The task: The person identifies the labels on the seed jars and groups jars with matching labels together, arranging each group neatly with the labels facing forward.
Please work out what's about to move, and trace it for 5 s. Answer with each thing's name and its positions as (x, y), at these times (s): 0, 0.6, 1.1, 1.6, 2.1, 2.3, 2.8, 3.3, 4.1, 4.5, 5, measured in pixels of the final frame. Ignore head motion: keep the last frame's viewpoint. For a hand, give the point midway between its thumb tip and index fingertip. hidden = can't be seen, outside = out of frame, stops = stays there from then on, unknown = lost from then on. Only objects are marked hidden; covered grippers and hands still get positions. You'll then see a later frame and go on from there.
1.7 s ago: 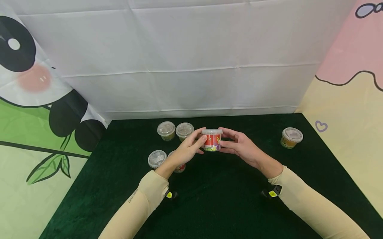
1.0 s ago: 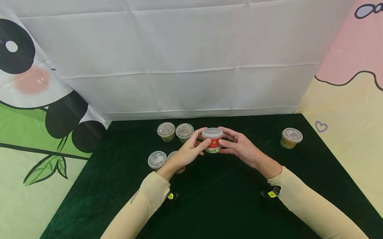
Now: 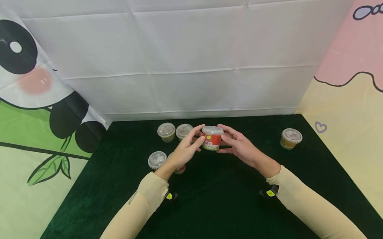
seed jar with red label: (212, 138) (212, 137) (210, 136) (209, 137) (208, 137) (208, 137) (207, 137) (204, 140) (202, 152) (200, 157) (197, 159)
left hand: (199, 131) (200, 131) (198, 130) (196, 129) (196, 129) (195, 129) (194, 129) (191, 134) (191, 148) (190, 155) (188, 157)
right hand: (214, 130) (213, 130) (212, 129) (210, 129) (209, 130) (209, 130) (209, 129) (204, 132) (200, 147) (198, 154) (195, 156)

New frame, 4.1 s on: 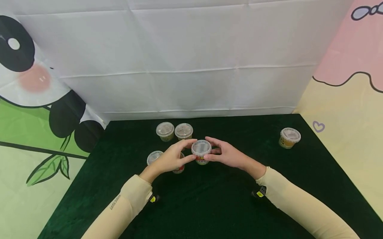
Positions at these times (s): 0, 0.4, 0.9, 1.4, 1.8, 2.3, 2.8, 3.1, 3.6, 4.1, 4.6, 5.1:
seed jar with red label: (202, 151) (200, 157) (197, 159) stops
left hand: (191, 148) (190, 154) (187, 157) (186, 157) (186, 159) (186, 160) (186, 160) (186, 160) (191, 153) (235, 154) (265, 148) (276, 144)
right hand: (200, 146) (198, 153) (195, 155) (193, 155) (192, 157) (193, 157) (193, 157) (193, 157) (199, 155) (253, 135) (284, 130) (292, 127)

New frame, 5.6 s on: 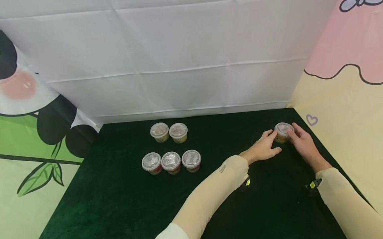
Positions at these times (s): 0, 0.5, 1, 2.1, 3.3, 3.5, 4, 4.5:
seed jar with yellow label: (283, 133) (283, 133) (283, 133) (271, 124) (212, 122) (207, 126) (204, 134) (204, 136)
left hand: (273, 138) (276, 137) (276, 138) (263, 129) (200, 119) (195, 123) (193, 132) (194, 133)
right hand: (284, 125) (282, 127) (283, 127) (271, 118) (218, 115) (212, 120) (209, 130) (209, 131)

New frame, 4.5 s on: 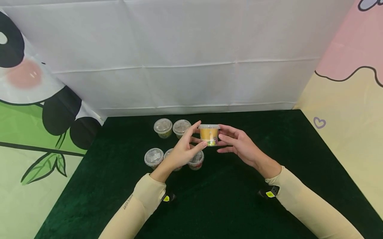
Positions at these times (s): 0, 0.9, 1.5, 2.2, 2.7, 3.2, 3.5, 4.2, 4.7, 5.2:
seed jar with yellow label: (209, 135) (211, 136) (212, 133) (211, 134) (209, 133) (207, 134) (207, 135) (206, 134) (206, 133) (205, 127)
right hand: (214, 130) (212, 131) (215, 128) (214, 128) (213, 127) (211, 129) (210, 129) (208, 129) (208, 127) (207, 119)

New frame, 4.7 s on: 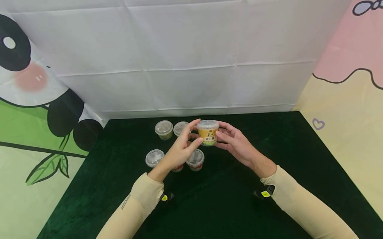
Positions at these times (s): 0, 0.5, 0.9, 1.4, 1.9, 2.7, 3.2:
seed jar with yellow label: (208, 133) (207, 127) (205, 122) (204, 124) (203, 129) stops
left hand: (195, 129) (196, 125) (195, 117) (196, 119) (195, 126) (196, 129) (195, 131)
right hand: (211, 127) (209, 119) (205, 114) (203, 118) (201, 122) stops

